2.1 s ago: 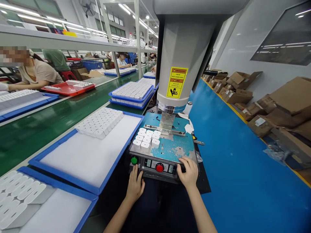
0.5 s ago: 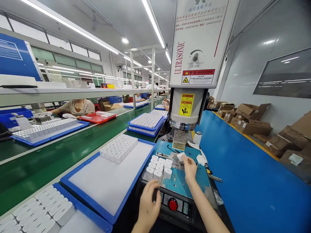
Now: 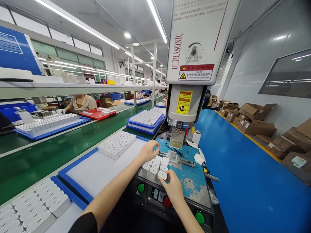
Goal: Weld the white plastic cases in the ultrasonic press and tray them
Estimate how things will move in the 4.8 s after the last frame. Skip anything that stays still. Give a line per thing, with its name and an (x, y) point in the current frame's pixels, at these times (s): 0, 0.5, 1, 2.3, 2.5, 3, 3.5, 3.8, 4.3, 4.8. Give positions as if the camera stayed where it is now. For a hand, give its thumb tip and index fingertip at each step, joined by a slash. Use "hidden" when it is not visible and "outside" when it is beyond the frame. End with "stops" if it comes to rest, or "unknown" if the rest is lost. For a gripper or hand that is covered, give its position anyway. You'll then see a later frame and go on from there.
white plastic case: (162, 175) (163, 172) (162, 172) (162, 172) (162, 171) (161, 171) (151, 160) (100, 184) outside outside
batch of white plastic cases: (155, 167) (159, 167) (159, 169) (159, 172) (158, 172) (157, 172) (153, 155) (111, 167) outside outside
left hand: (159, 148)/(160, 147) (151, 179)/(161, 155) (153, 178)/(161, 156) (151, 180)/(161, 156) (152, 181)/(162, 157) (151, 180)/(162, 156) (142, 166)/(151, 141) (86, 196)/(100, 151) outside/(52, 229) outside/(53, 230)
right hand: (160, 175)/(165, 176) (161, 180)/(166, 156) (160, 180)/(164, 156) (158, 180)/(160, 156) (158, 178)/(159, 156) (157, 177)/(158, 156) (147, 162)/(147, 143) (93, 189)/(88, 160) outside outside

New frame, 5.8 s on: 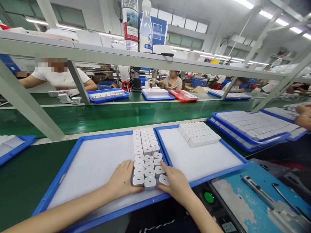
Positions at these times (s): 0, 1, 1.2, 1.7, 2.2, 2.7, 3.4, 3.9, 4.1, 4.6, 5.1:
batch of white plastic cases: (148, 170) (150, 168) (150, 168) (150, 166) (150, 166) (149, 167) (148, 167) (149, 167) (149, 167) (147, 166) (159, 160)
left hand: (142, 187)/(137, 169) (140, 189)/(137, 172) (139, 191)/(136, 171) (138, 185)/(137, 170) (134, 191)/(140, 167) (135, 185)/(139, 166) (138, 184)/(137, 169) (137, 182)/(136, 168) (137, 183)/(135, 170) (137, 184)/(131, 178) (164, 134)/(157, 137)
right hand: (160, 185)/(160, 161) (165, 185)/(164, 181) (155, 191)/(152, 193) (156, 181)/(151, 181) (154, 187)/(152, 185) (170, 177)/(163, 164) (170, 176)/(161, 166) (170, 177)/(167, 161) (175, 182)/(171, 169) (172, 196)/(169, 188) (188, 172)/(187, 165)

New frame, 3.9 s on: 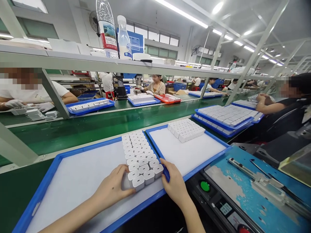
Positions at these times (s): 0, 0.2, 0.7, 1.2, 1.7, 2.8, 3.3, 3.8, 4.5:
batch of white plastic cases: (144, 170) (144, 170) (142, 170) (153, 160) (153, 160) (153, 160) (153, 160) hidden hidden
batch of white plastic cases: (190, 133) (190, 133) (190, 133) (190, 133) (181, 130) (207, 142) (293, 216) outside (300, 222)
left hand: (133, 188)/(130, 174) (132, 189)/(129, 176) (133, 191)/(126, 187) (153, 132)/(148, 138) (177, 120)/(175, 118) (204, 127)/(198, 126) (268, 180)/(253, 171) unknown
right hand: (166, 175)/(160, 159) (171, 179)/(165, 166) (171, 193)/(166, 186) (181, 165)/(180, 158) (180, 139)/(189, 134) (210, 155)/(223, 153) outside outside outside

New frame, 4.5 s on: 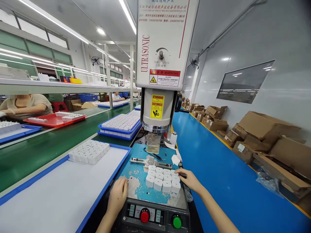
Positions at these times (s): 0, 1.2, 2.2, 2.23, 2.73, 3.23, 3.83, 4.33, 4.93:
white plastic case: (175, 173) hidden hidden hidden (150, 160) (144, 154) (130, 167) stops
white plastic case: (175, 179) hidden (175, 179) (175, 179) (178, 170) (157, 159) (150, 160) stops
left hand: (127, 181)/(129, 182) (125, 186)/(129, 186) (127, 185)/(128, 187) (127, 183)/(129, 185) (147, 160)/(145, 159) (147, 156)/(144, 153) (131, 171)/(127, 168) (124, 191)/(126, 188) (136, 177)/(138, 176)

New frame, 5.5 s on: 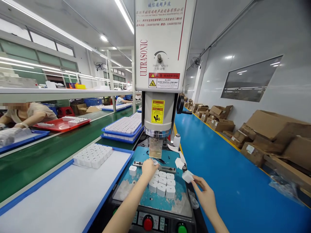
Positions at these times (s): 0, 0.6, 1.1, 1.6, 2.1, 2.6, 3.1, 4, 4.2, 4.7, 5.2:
white plastic case: (155, 162) (137, 172) (130, 176) stops
white plastic case: (188, 177) (157, 162) (153, 164) (153, 165) (153, 164) (153, 163) (153, 162) (130, 183) (126, 185) (128, 183) (128, 182)
white plastic case: (170, 192) (170, 192) (170, 192) (170, 192) (170, 192) (171, 193) (181, 187) (161, 163) (157, 163) (153, 164) (153, 165)
left hand: (157, 164)/(153, 163) (140, 170)/(137, 167) (133, 177)/(129, 171) (127, 195)/(127, 193) (125, 196)/(128, 195) (144, 177)/(146, 178) (157, 163)/(152, 163) (129, 188)/(132, 177) (124, 190)/(130, 181) (131, 183)/(130, 173) (124, 188)/(127, 173)
right hand: (192, 182)/(191, 177) (161, 163)/(159, 162) (157, 164)/(155, 165) (172, 199)/(171, 194) (176, 201)/(173, 196) (177, 196)/(176, 193) (186, 193)/(186, 190) (165, 163)/(164, 162) (160, 163)/(159, 163) (157, 164)/(156, 166) (129, 191)/(133, 166)

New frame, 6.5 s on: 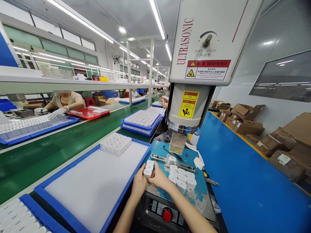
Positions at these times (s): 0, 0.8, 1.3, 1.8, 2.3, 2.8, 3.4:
white plastic case: (172, 160) (172, 160) (170, 163) (169, 166) (173, 158) (168, 153) (144, 185)
left hand: (143, 177)/(146, 164) (141, 182)/(144, 181) (142, 188)/(145, 187) (171, 170)/(169, 163) (179, 159)/(172, 157) (175, 152)/(170, 152) (150, 188)/(145, 181)
right hand: (150, 182)/(152, 161) (185, 212)/(185, 208) (190, 213)/(188, 209) outside outside outside outside

